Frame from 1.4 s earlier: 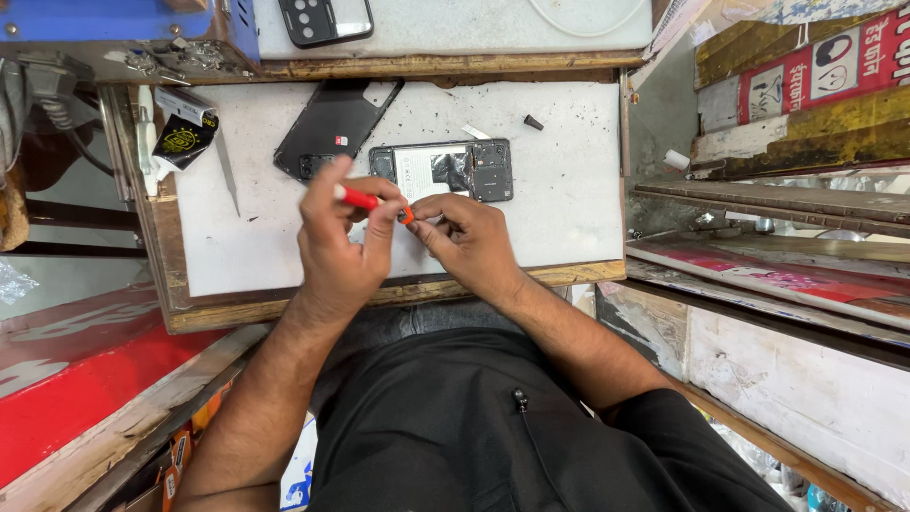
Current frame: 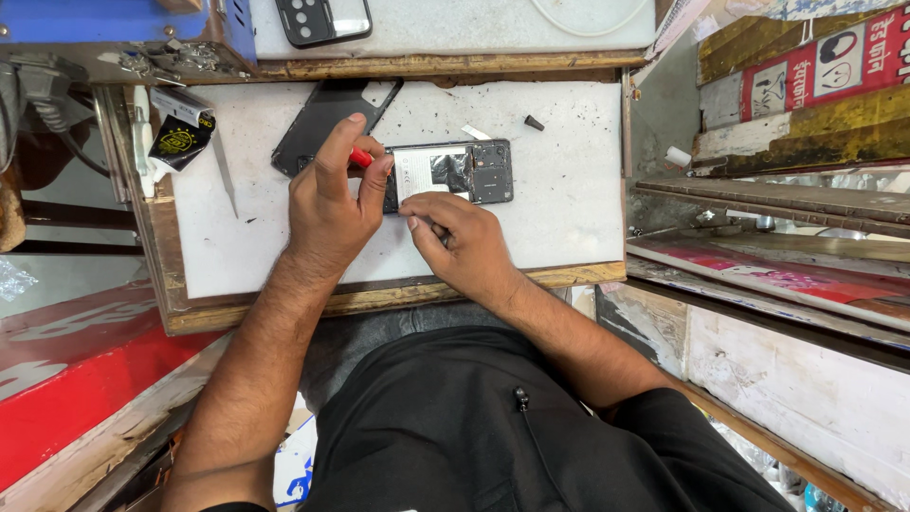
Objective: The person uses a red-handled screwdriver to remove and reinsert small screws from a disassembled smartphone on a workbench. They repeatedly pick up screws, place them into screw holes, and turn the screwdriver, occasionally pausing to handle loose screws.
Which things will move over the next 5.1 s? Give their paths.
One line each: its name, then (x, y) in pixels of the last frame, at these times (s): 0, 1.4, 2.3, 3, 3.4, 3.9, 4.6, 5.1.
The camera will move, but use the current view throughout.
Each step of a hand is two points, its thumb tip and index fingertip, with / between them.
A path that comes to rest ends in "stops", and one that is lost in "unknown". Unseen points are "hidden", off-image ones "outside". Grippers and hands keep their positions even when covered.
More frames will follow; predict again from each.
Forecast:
red-handled screwdriver: (368, 162) hidden (406, 158) (395, 154) (388, 152) (381, 145) (334, 136) (341, 142)
left hand: (390, 158)/(356, 122) (405, 165)/(420, 131) (384, 175)/(431, 122) (398, 174)/(421, 130) (403, 164)/(397, 120) (411, 156)/(378, 98) (360, 129)/(305, 86) (367, 138)/(318, 99)
right hand: (415, 223)/(405, 210) (460, 352)/(434, 351) (396, 169)/(399, 150) (391, 171)/(394, 141) (437, 109)/(425, 97) (418, 175)/(408, 157) (411, 166)/(408, 152) (407, 165)/(404, 153)

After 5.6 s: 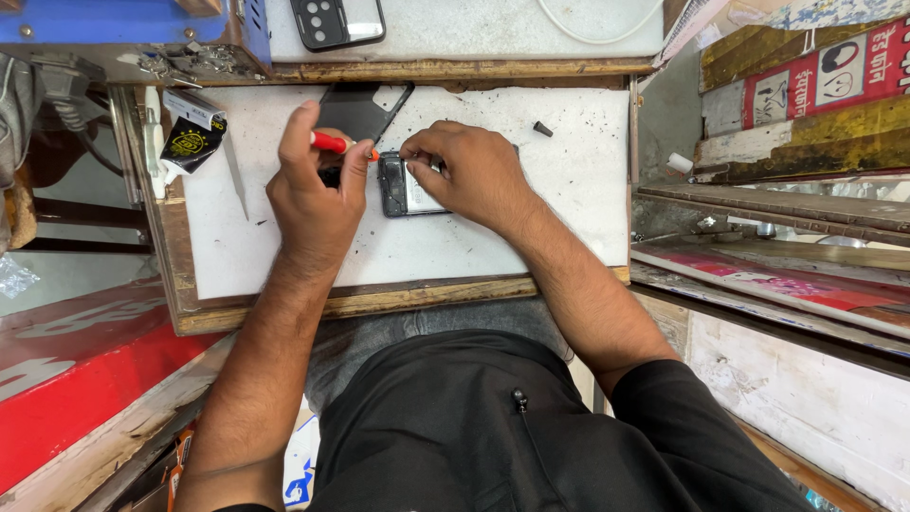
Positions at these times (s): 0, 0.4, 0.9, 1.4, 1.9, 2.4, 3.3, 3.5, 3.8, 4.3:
red-handled screwdriver: (341, 145) (325, 129) (341, 132) (358, 129) (374, 127) (377, 124) (298, 212) (303, 213) (301, 204) (336, 176)
left hand: (370, 138)/(315, 102) (359, 112)/(290, 73) (378, 109)/(314, 73) (405, 158)/(412, 118) (392, 124)/(388, 86) (382, 126)/(397, 86) (316, 211)/(260, 170) (320, 214)/(269, 174) (321, 201)/(256, 165) (356, 176)/(295, 129)

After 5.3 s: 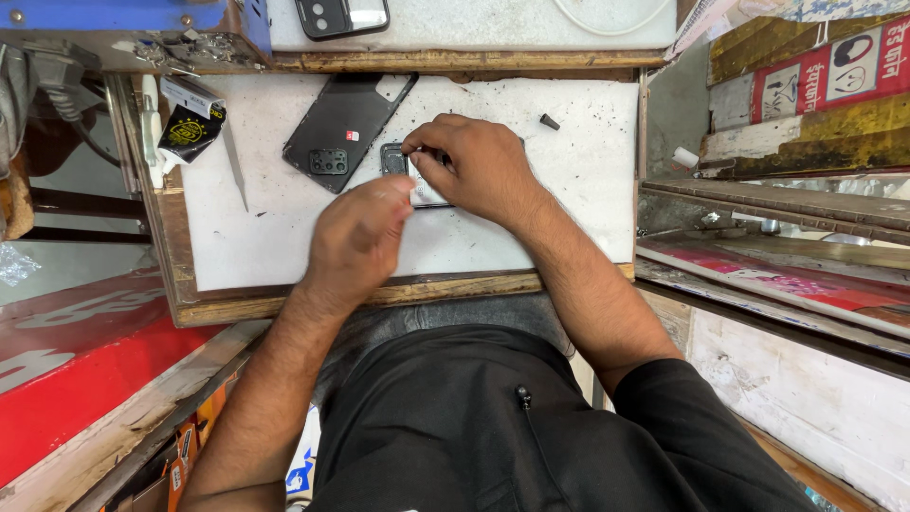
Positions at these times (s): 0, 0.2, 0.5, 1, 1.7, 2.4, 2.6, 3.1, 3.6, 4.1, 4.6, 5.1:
red-handled screwdriver: hidden hidden hidden (398, 199) (394, 201) (390, 204) (395, 215) (369, 216) (315, 216) (261, 203) (271, 204) (276, 202)
left hand: (414, 201)/(404, 186) (410, 216)/(441, 185) (398, 211)/(416, 180) (415, 207)/(418, 169) (408, 205)/(424, 172) (402, 210)/(359, 158) (410, 225)/(366, 178) (384, 222)/(331, 175) (334, 219)/(268, 176) (272, 190)/(197, 156) (283, 185)/(214, 151) (289, 189)/(222, 153)
right hand: (412, 156)/(409, 149) (413, 156)/(408, 147) (424, 148)/(414, 137) (440, 268)/(430, 260) (437, 253)/(428, 243) (451, 234)/(449, 226) (449, 242)/(453, 232) (459, 234)/(450, 231) (462, 231)/(454, 233) (438, 230)/(437, 222) (399, 222)/(394, 215) (389, 236)/(390, 225)

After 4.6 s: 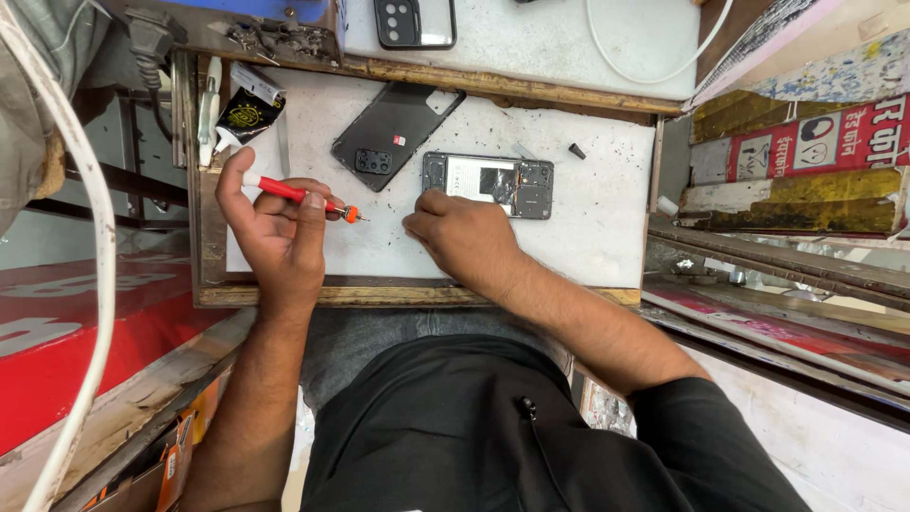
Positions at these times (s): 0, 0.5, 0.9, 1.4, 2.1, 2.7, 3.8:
red-handled screwdriver: (301, 196) (305, 195) (305, 196) (307, 192) (290, 197) (236, 30) (289, 61)
left hand: (317, 179)/(255, 138) (321, 184)/(260, 142) (320, 186)/(258, 139) (323, 184)/(261, 135) (303, 186)/(233, 126) (300, 17)/outside (311, 20)/outside
right hand: (414, 231)/(410, 223) (404, 243)/(406, 232) (410, 239)/(407, 225) (284, 75)/(268, 42) (377, 191)/(373, 174) (442, 279)/(436, 271) (435, 279)/(429, 270)

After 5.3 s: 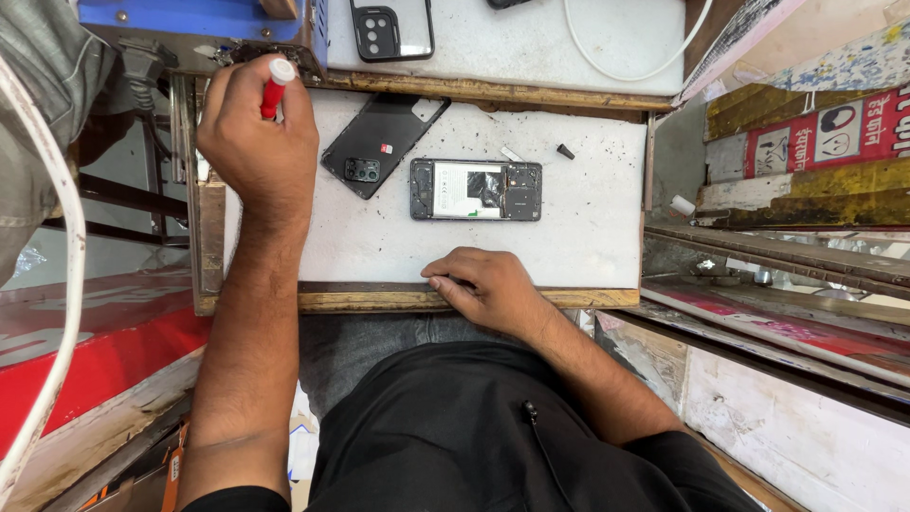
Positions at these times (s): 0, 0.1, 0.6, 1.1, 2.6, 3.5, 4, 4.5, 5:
red-handled screwdriver: (272, 98) (268, 97) (262, 57) (250, 94) (326, 221) (357, 194) (405, 152) (467, 174) (486, 205)
left hand: (282, 37)/(281, 33) (280, 39)/(278, 36) (281, 21)/(274, 37) (272, 40)/(263, 23) (340, 227)/(326, 197) (373, 197)/(316, 153) (421, 144)/(373, 94) (476, 174)/(444, 122) (499, 212)/(480, 171)
right hand: (433, 282)/(427, 273) (434, 282)/(427, 274) (435, 282)/(429, 272) (433, 280)/(427, 270) (491, 248)/(484, 243) (560, 190)/(553, 182) (529, 210)/(527, 196) (506, 225)/(510, 213) (499, 228)/(508, 218)

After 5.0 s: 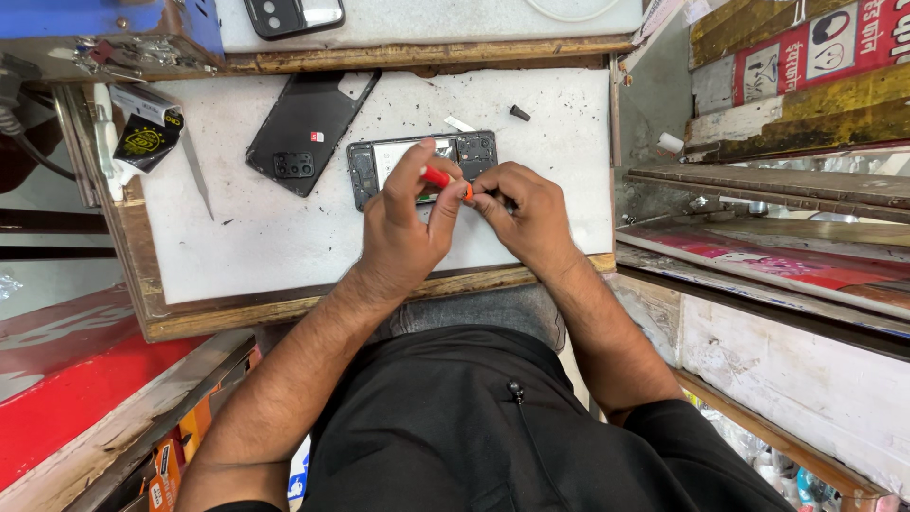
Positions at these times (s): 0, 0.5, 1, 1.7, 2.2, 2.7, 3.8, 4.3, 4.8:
red-handled screwdriver: (444, 182) (441, 142) (447, 146) (430, 134) (453, 148) hidden hidden (465, 145) (136, 97)
left hand: (460, 186)/(429, 147) (462, 152)/(435, 106) (469, 156)/(452, 108) (446, 134)/(416, 77) (471, 156)/(467, 110) (472, 159)/(503, 122) (487, 154)/(522, 131) (463, 149)/(471, 93) (162, 65)/(143, 45)
right hand: (468, 200)/(476, 188) (555, 150)/(538, 131) (591, 146)/(560, 130) (545, 158)/(538, 139) (543, 157)/(536, 140) (552, 152)/(546, 139) (590, 143)/(579, 134) (530, 160)/(515, 152) (525, 160)/(507, 151)

